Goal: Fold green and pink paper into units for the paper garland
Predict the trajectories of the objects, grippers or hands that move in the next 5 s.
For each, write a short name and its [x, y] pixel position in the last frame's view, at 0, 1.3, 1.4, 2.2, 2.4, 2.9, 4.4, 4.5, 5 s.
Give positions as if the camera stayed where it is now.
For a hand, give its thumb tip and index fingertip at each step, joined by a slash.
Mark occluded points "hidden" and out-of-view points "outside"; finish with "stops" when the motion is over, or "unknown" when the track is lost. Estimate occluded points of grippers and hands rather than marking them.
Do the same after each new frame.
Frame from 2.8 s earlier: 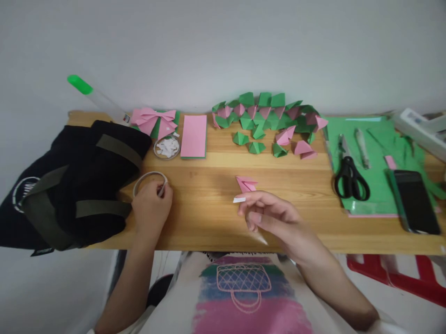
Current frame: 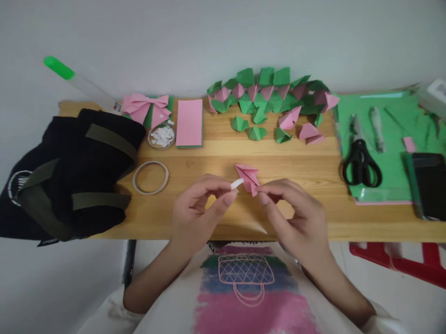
folded pink paper unit: [249, 178] [249, 178] [249, 178] [249, 178] [249, 178] [256, 169] stops
small piece of white tape: [236, 184] [258, 180] [259, 181] [268, 177] [265, 178] [258, 180] [258, 192] [259, 195] [257, 198]
left hand: [234, 193]/[237, 192] [244, 205]/[250, 179] [245, 206]/[251, 180] [231, 189]/[235, 184] [235, 192]/[243, 180] [239, 190]/[248, 181] [239, 191]/[244, 181] [239, 191]/[245, 180] [239, 191]/[245, 186]
right hand: [263, 197]/[254, 192] [253, 184]/[256, 187] [252, 185]/[257, 188] [269, 181]/[270, 182] [268, 183]/[266, 186] [263, 183]/[261, 186] [264, 194]/[261, 194] [264, 198]/[261, 196] [261, 201]/[260, 201]

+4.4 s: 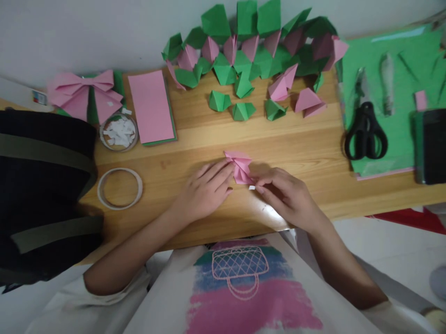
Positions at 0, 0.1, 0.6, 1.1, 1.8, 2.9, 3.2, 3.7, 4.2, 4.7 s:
small piece of white tape: [252, 187] [253, 191] [251, 194] [251, 194] [245, 198] [249, 207] [257, 194] [246, 176] [245, 171] [244, 171]
right hand: [258, 189]/[255, 189] [259, 193]/[255, 192] [256, 197]/[255, 197] [256, 197]/[254, 197] [251, 199]/[250, 198] [254, 208]/[252, 210] [261, 195]/[259, 196] [253, 178]/[250, 179] [250, 174]/[248, 176] [247, 170]/[247, 174]

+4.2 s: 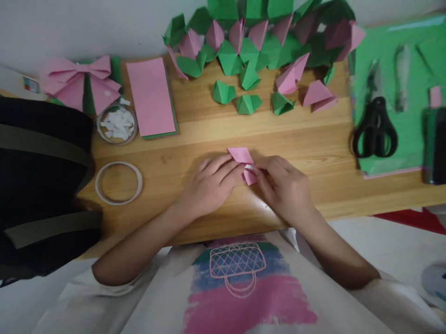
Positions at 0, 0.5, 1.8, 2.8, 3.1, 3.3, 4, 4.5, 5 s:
left hand: [235, 180]/[245, 167] [237, 180]/[244, 169] [236, 180]/[242, 169] [235, 179]/[242, 169] [236, 179]/[242, 170] [235, 179]/[242, 170] [235, 179]/[242, 168] [231, 177]/[240, 170] [224, 170]/[234, 170]
right hand: [255, 170]/[252, 172] [252, 166]/[250, 170] [251, 167]/[250, 170] [251, 164]/[253, 168] [249, 161]/[257, 166] [260, 175]/[248, 170] [256, 171]/[242, 165] [254, 175]/[243, 168] [245, 184]/[245, 169]

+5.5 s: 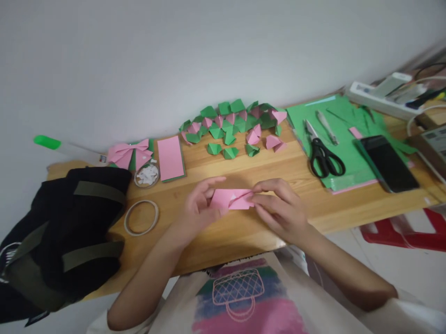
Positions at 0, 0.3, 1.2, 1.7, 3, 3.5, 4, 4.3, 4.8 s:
folded pink paper unit: [232, 199] [236, 201] [242, 207] [245, 210] [242, 215] stops
left hand: [229, 206]/[226, 181] [233, 212]/[231, 186] [242, 212]/[242, 185] [242, 213]/[243, 182] [241, 212]/[241, 189] [241, 214]/[243, 192] [240, 208]/[241, 189] [238, 213]/[247, 192] [237, 214]/[246, 190]
right hand: [257, 201]/[247, 202] [265, 201]/[260, 203] [263, 220]/[251, 212] [252, 206]/[254, 209] [250, 217]/[252, 216] [249, 223]/[253, 218] [252, 220]/[250, 216] [250, 225]/[251, 218] [247, 217]/[252, 222]

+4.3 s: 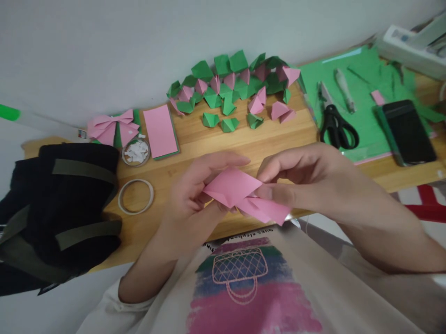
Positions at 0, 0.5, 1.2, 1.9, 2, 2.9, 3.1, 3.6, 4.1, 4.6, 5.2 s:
folded pink paper unit: [245, 196] [245, 193] [245, 189] [246, 189] [246, 189] [248, 184] [247, 184] [251, 190] stops
left hand: [240, 190]/[253, 164] [238, 192]/[251, 162] [237, 189]/[251, 164] [239, 189]/[252, 163] [238, 188]/[251, 162] [237, 185]/[227, 139] [228, 196]/[233, 192] [247, 196]/[258, 195] [245, 199]/[265, 194] [245, 204]/[260, 199] [241, 199]/[257, 193]
right hand: [254, 203]/[256, 195] [251, 195]/[256, 199] [256, 188]/[258, 194] [257, 185]/[260, 193] [258, 186]/[259, 194] [258, 179]/[261, 192] [255, 179]/[263, 192] [259, 186]/[272, 202] [262, 196]/[277, 208] [258, 199]/[267, 206] [264, 195]/[262, 204]

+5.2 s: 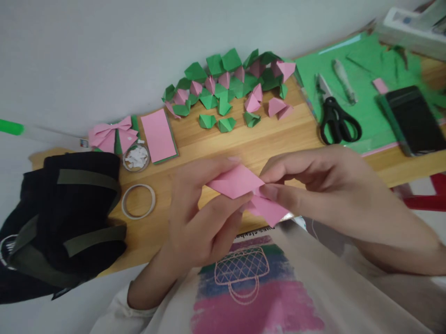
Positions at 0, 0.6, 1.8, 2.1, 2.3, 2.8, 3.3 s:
left hand: [238, 201]/[253, 194] [240, 200]/[254, 192] [234, 194]/[248, 191] [236, 192]/[245, 188] [237, 192]/[248, 187] [239, 196]/[254, 191] [240, 200]/[253, 200]
right hand: [260, 196]/[258, 205] [253, 198]/[267, 210] [259, 184]/[262, 201] [259, 185]/[264, 202] [259, 186]/[266, 204] [256, 197]/[263, 205] [252, 196]/[261, 201]

